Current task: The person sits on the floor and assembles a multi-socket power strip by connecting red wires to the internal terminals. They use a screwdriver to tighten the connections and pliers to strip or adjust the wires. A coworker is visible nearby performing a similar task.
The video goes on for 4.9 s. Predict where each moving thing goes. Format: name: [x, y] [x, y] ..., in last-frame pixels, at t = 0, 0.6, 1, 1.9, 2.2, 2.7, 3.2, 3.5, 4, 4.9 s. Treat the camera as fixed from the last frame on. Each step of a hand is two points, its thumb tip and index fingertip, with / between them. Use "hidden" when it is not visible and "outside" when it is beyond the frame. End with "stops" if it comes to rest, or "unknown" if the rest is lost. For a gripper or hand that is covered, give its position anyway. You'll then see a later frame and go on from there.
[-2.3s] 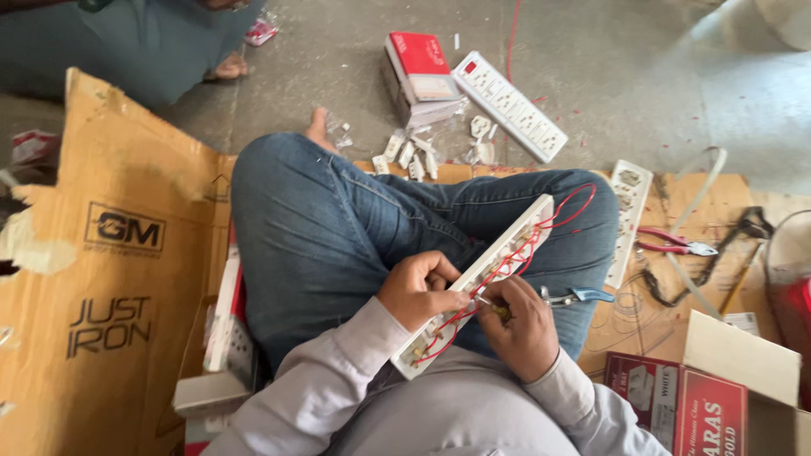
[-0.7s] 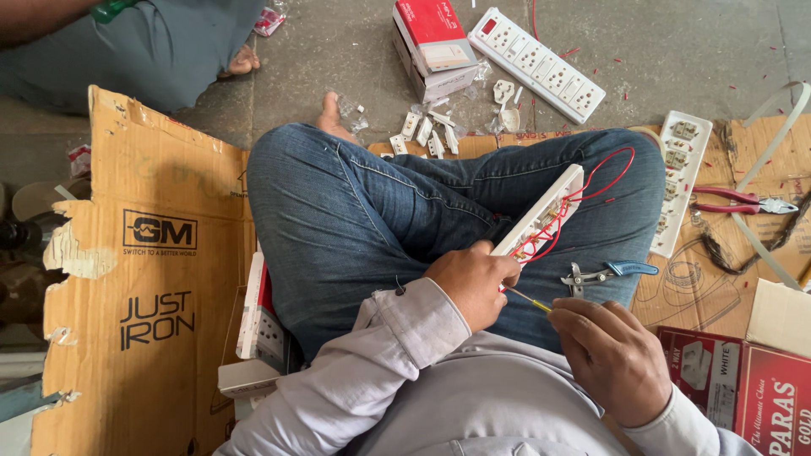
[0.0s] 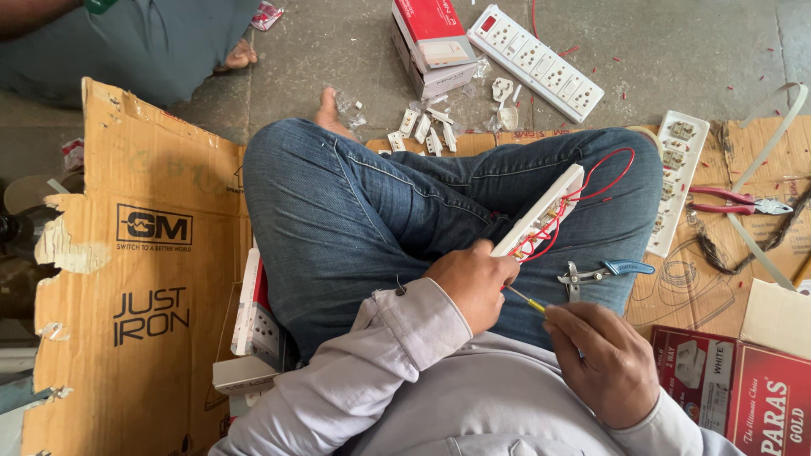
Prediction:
white power strip panel with red wiring: [517, 244] [516, 244] [517, 245] [517, 243] [517, 242] [515, 242] [514, 243] [511, 241] [475, 256] [485, 255]
yellow-handled screwdriver: [540, 308] [546, 312] [547, 314] [545, 312] [542, 311] [539, 309] [540, 308] [530, 307] [519, 310] [518, 281]
left hand: [497, 294]/[505, 283] [495, 289]/[504, 278] [496, 286]/[504, 277] [498, 288]/[504, 280] [497, 287]/[503, 281] [497, 291]/[501, 283] [496, 296]/[500, 281] [493, 292]/[499, 280] [478, 286]/[478, 264] [484, 291]/[471, 262]
right hand: [552, 329]/[553, 311] [537, 321]/[550, 301] [539, 320]/[549, 309] [537, 322]/[549, 303] [537, 322]/[542, 308] [542, 324]/[537, 309] [537, 321]/[542, 303] [530, 320]/[534, 307] [519, 321]/[520, 310] [528, 301]/[525, 285]

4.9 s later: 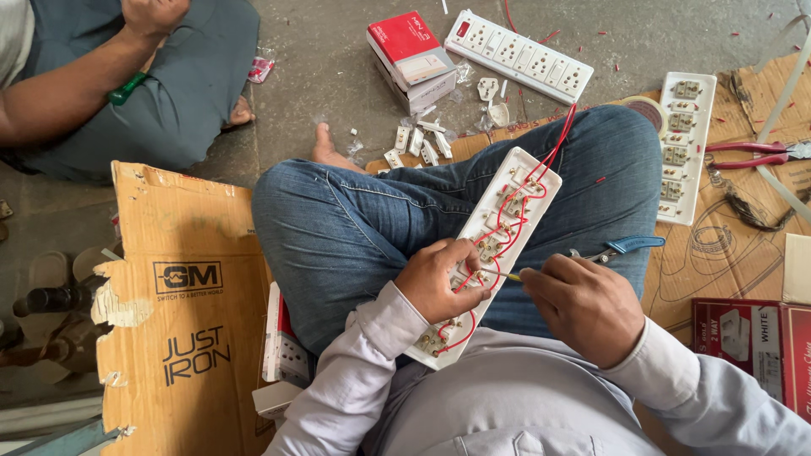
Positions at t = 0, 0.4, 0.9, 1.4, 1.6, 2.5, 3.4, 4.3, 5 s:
white power strip panel with red wiring: [483, 256] [483, 257] [483, 261] [520, 275] [517, 277] [540, 296] [229, 248] [249, 221] [249, 221]
white unwired power strip panel: [682, 148] [682, 148] [682, 148] [682, 148] [682, 148] [682, 148] [682, 148] [679, 156] outside
yellow-handled screwdriver: [517, 277] [515, 281] [536, 287] [582, 265] [585, 266] [789, 221] [712, 239] [695, 203] outside
left hand: [487, 292]/[470, 265] [488, 294]/[475, 265] [487, 296]/[471, 269] [512, 295]/[509, 242] [498, 280]/[510, 235] [474, 350]/[468, 315] [216, 299]/[220, 289] [244, 260]/[214, 247] [448, 284]/[442, 254]
right hand: [531, 296]/[525, 280] [531, 300]/[524, 285] [539, 299]/[542, 284] [558, 263]/[593, 250] [560, 268]/[598, 249] [773, 234]/[766, 236] [673, 245]/[667, 236] [678, 198]/[694, 204] outside

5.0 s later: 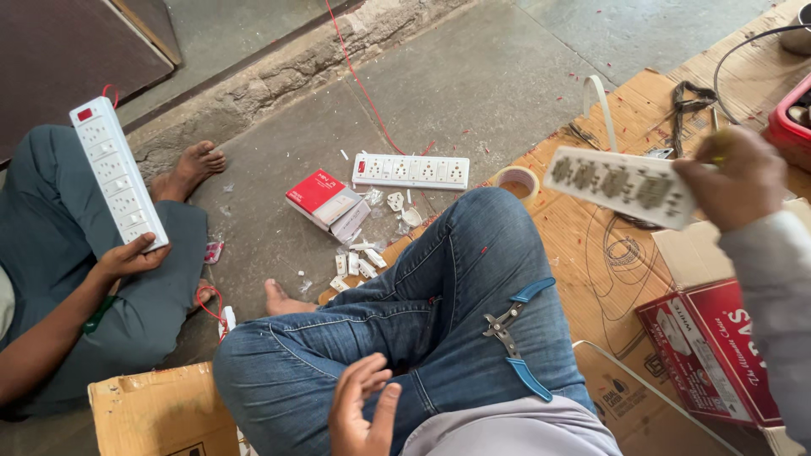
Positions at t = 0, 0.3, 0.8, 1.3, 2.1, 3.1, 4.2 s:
white unwired power strip panel: [621, 185] [544, 213] [331, 345] [337, 393] [407, 359] hidden hidden
yellow-handled screwdriver: [718, 146] [688, 230] [508, 357] [470, 381] [511, 276] hidden hidden
long red wire: [360, 84] [360, 84] [360, 84] [360, 84] [360, 84] [334, 115] [110, 232]
left hand: [394, 383]/[381, 358] [455, 361]/[445, 318] [337, 359]/[333, 335] [355, 404]/[336, 369] [379, 436]/[348, 386] [417, 318]/[416, 307] [311, 251]/[280, 270]
right hand: [682, 157]/[696, 160] [631, 246]/[637, 246] [490, 382]/[494, 357] [453, 405]/[436, 382] [498, 296]/[498, 273] [350, 114]/[352, 90] [417, 158]/[415, 160]

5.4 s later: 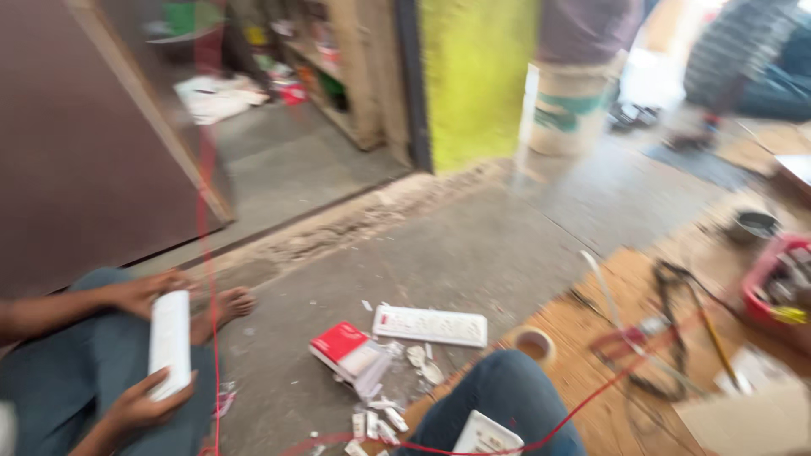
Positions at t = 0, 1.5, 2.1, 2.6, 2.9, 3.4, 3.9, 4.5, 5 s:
long red wire: [532, 443] outside outside outside outside outside outside outside outside
left hand: [251, 414]/[268, 414] outside outside outside outside outside outside outside outside
right hand: [763, 239]/[751, 248] outside outside outside/[506, 444] outside/[517, 440] outside outside outside outside

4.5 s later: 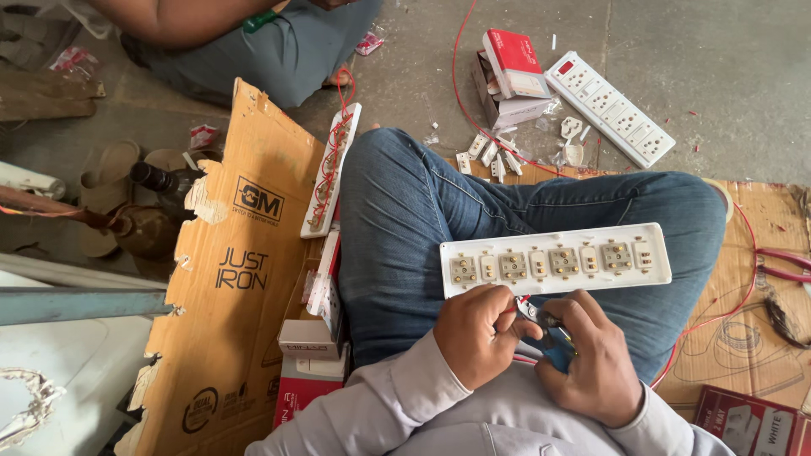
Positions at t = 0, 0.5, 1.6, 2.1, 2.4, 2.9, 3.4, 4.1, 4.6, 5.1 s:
blue-handled wire stripper: [547, 332] [605, 323] [561, 358] [580, 343] [574, 339] [571, 341] [550, 339] [567, 332] [558, 338] [561, 337]
left hand: [521, 321]/[499, 323] [492, 282]/[505, 277] [504, 334]/[548, 309] [532, 309]/[533, 300] [538, 314]/[534, 310] [536, 318]/[534, 313] [525, 299]/[521, 293] [501, 278]/[512, 260] [529, 301]/[524, 270] [525, 307]/[525, 309]
right hand: [550, 360]/[549, 312] [597, 369]/[601, 295] [586, 408]/[546, 332] [575, 372]/[576, 307] [568, 370]/[565, 303] [569, 367]/[561, 306] [554, 377]/[535, 338] [560, 367]/[560, 310] [552, 367]/[548, 303] [559, 366]/[552, 303]

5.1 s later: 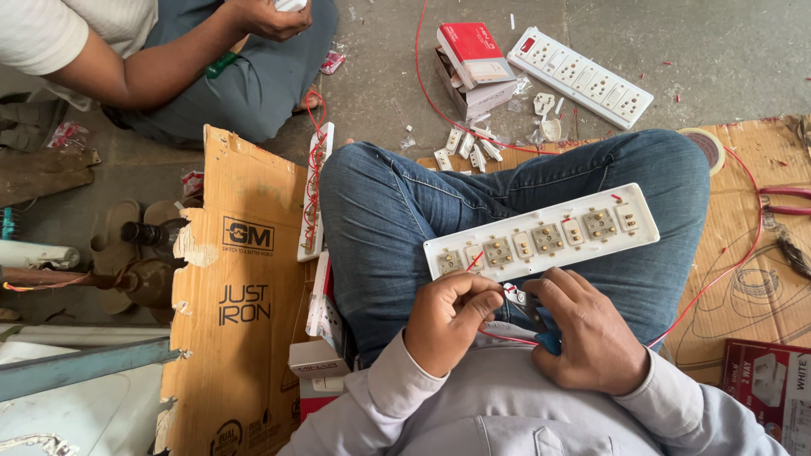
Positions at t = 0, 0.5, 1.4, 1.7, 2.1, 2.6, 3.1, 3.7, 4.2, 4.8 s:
blue-handled wire stripper: [536, 320] [534, 316] [530, 331] [532, 337] [546, 339] [541, 315] [542, 311] [576, 300] [535, 307] [537, 311]
long red wire: [507, 338] [517, 337] [502, 342] [501, 350] [495, 324] [511, 335] [512, 332] [520, 335] [514, 326] [522, 342]
left hand: [499, 296]/[501, 298] [520, 305]/[493, 300] [488, 313]/[515, 273] [482, 324]/[523, 290] [489, 305]/[510, 294] [503, 295]/[505, 286] [504, 296]/[504, 290] [478, 268]/[476, 249] [490, 281]/[480, 230] [532, 304]/[498, 294]
right hand: [542, 349]/[526, 288] [539, 340]/[532, 299] [549, 371]/[512, 301] [556, 375]/[524, 322] [570, 377]/[530, 347] [545, 348]/[533, 285] [546, 339]/[535, 288] [576, 324]/[551, 290] [540, 343]/[529, 282] [542, 339]/[532, 294]

